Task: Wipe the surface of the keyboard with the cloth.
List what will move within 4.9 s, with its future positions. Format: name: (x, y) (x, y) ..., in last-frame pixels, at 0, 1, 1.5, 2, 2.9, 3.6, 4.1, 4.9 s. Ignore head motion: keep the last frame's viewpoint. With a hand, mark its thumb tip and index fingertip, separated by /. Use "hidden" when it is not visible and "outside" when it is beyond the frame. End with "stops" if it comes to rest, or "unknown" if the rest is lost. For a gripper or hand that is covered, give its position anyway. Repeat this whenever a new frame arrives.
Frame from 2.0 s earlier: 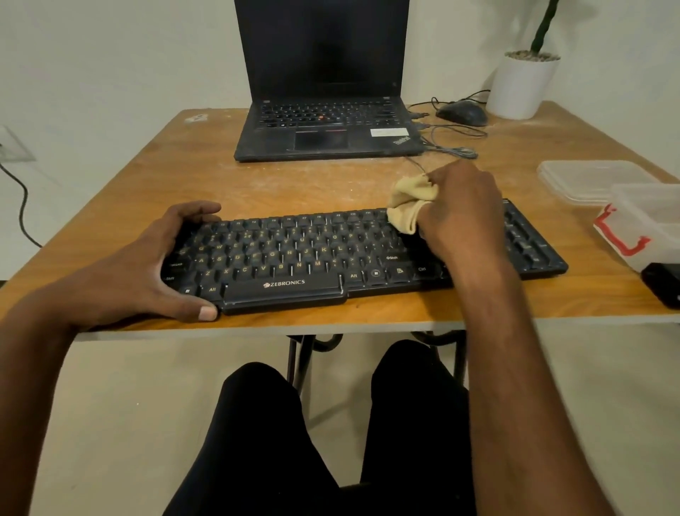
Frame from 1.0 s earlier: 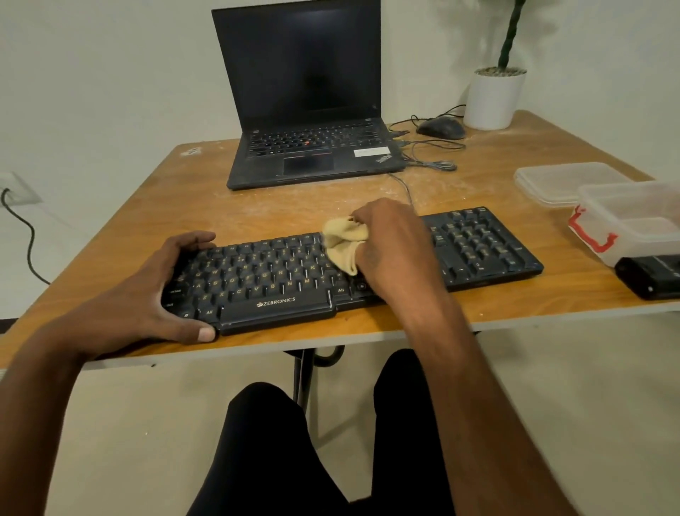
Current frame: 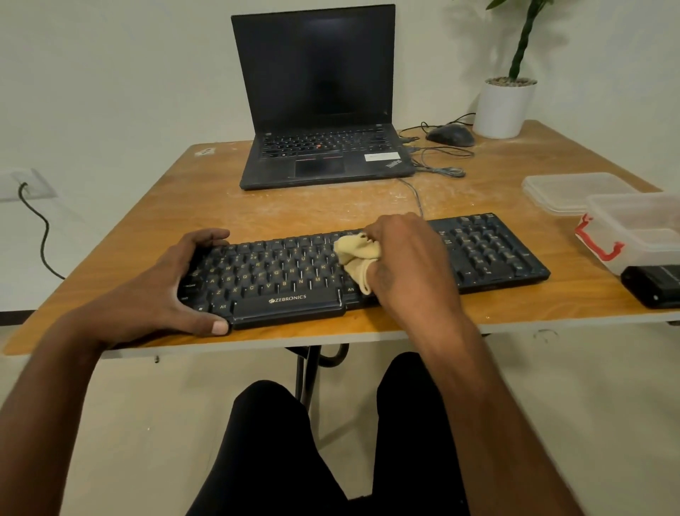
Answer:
pale yellow cloth: (357, 259) (367, 280) (458, 270) (464, 260) (419, 251) (425, 236) (380, 224) (463, 214)
right hand: (373, 259)/(359, 235) (378, 283)/(361, 253) (478, 275)/(455, 252) (484, 267)/(467, 248) (438, 259)/(425, 224) (444, 239)/(431, 217) (396, 224)/(385, 204) (490, 210)/(473, 185)

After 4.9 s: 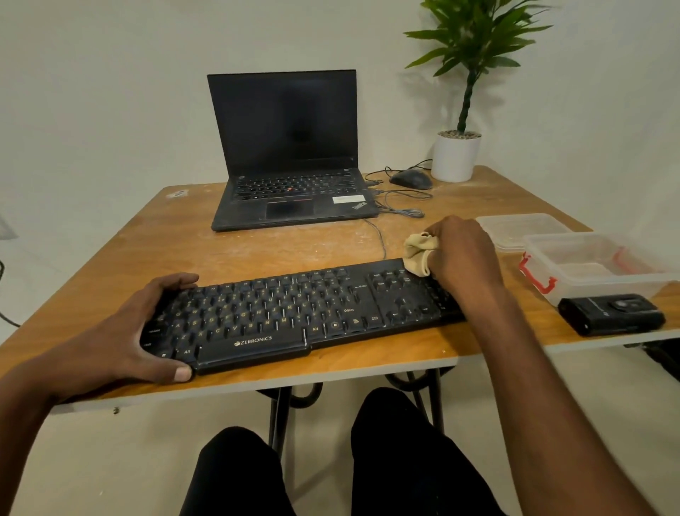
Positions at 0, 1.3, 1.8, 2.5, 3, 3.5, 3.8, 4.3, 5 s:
pale yellow cloth: (420, 253) (456, 262) (466, 269) (459, 288) (462, 282) (470, 285) (431, 301) (422, 303) (448, 287)
right hand: (442, 250)/(427, 228) (479, 260)/(458, 238) (493, 269)/(473, 241) (474, 295)/(461, 265) (481, 288)/(474, 252) (491, 293)/(476, 265) (455, 310)/(431, 279) (441, 313)/(420, 277) (470, 297)/(455, 264)

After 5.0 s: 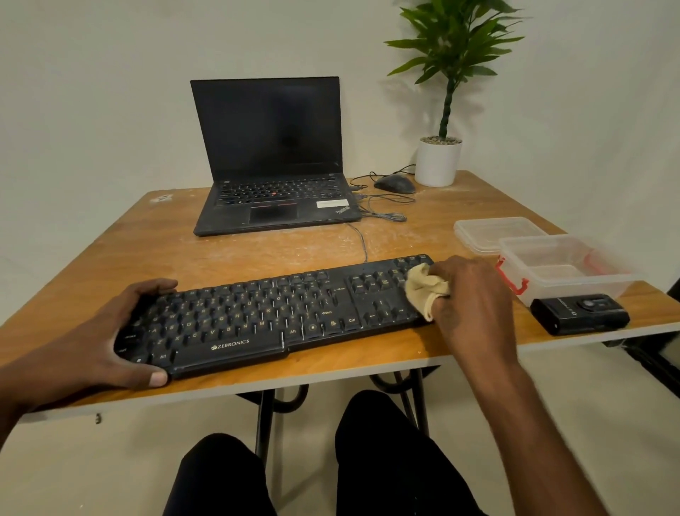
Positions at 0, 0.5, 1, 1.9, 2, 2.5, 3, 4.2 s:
pale yellow cloth: (424, 289) (400, 289) (380, 280) (365, 261) (380, 256) (405, 262) (400, 285) (429, 293)
right hand: (445, 299)/(430, 267) (423, 296)/(402, 262) (402, 280)/(379, 260) (381, 259)/(367, 238) (399, 256)/(382, 234) (427, 262)/(408, 237) (425, 287)/(401, 259) (446, 303)/(432, 269)

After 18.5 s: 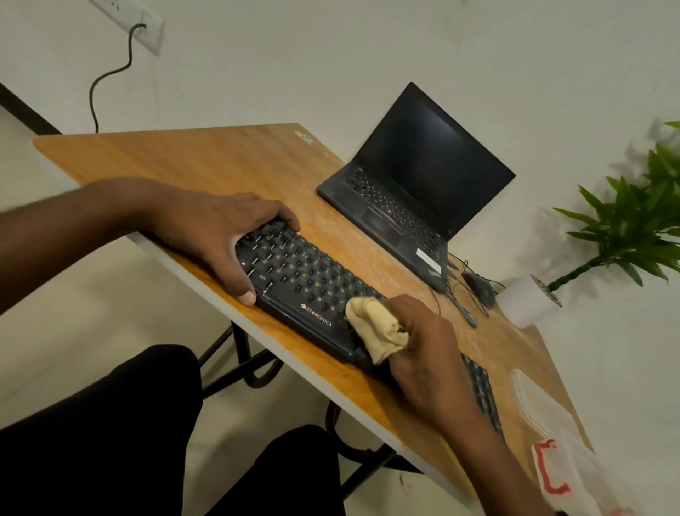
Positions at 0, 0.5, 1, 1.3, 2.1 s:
pale yellow cloth: (375, 327) (373, 279) (350, 321) (358, 267) (336, 255)
right hand: (367, 328)/(365, 307) (372, 282)/(374, 263) (343, 326)/(340, 299) (358, 268)/(361, 256) (339, 259)/(340, 243)

